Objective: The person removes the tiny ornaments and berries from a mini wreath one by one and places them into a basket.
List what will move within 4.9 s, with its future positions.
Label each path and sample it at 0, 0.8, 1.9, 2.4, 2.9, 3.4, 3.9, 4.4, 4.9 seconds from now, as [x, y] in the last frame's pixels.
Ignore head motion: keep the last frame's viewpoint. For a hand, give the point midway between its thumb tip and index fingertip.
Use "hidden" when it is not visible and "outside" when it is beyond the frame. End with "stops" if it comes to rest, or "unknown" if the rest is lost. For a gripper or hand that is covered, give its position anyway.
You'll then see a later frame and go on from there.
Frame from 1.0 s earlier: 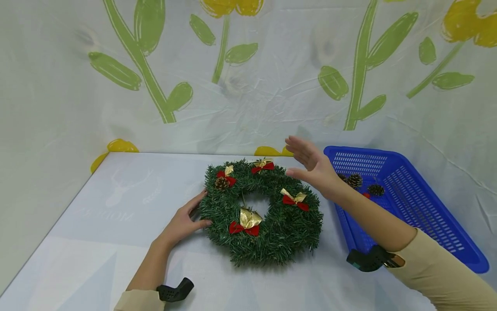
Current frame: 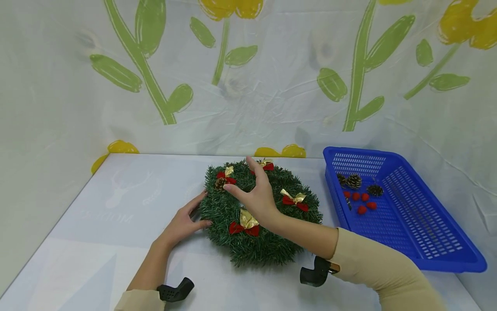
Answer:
small brown pine cone with gold tips: [221, 184] [221, 184] [224, 183] [224, 181] [225, 179] [225, 182] [231, 184] [247, 186] [266, 185]
right hand: [235, 170] [222, 181] [218, 184] [218, 182] [219, 179] [221, 183] [228, 186] [245, 187] [262, 186]

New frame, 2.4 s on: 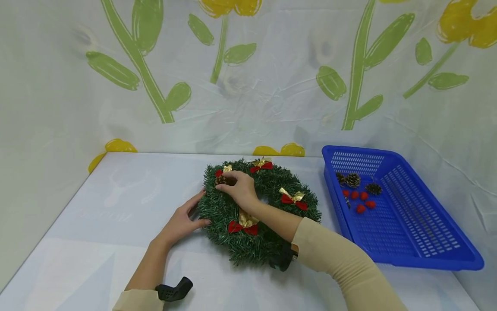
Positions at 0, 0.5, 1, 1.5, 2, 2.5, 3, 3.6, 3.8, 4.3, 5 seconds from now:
small brown pine cone with gold tips: [222, 180] [224, 178] [224, 181] [230, 183] [246, 185] [265, 185] [281, 184] [300, 186] [315, 182] [336, 184] [356, 186]
right hand: [217, 181] [218, 178] [220, 182] [227, 185] [243, 186] [260, 185] [278, 185] [299, 187] [314, 183] [334, 184] [355, 185]

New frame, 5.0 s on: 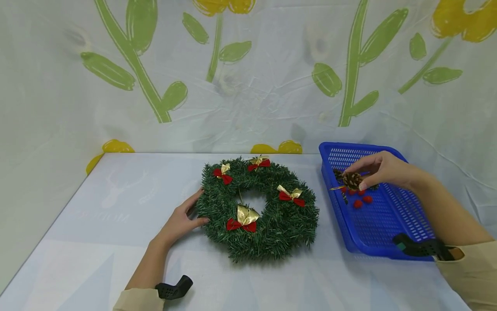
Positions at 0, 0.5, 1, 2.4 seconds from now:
small brown pine cone with gold tips: [353, 181] [361, 185] [360, 202] [355, 212]
right hand: [352, 181] [360, 186] [357, 201] [352, 209]

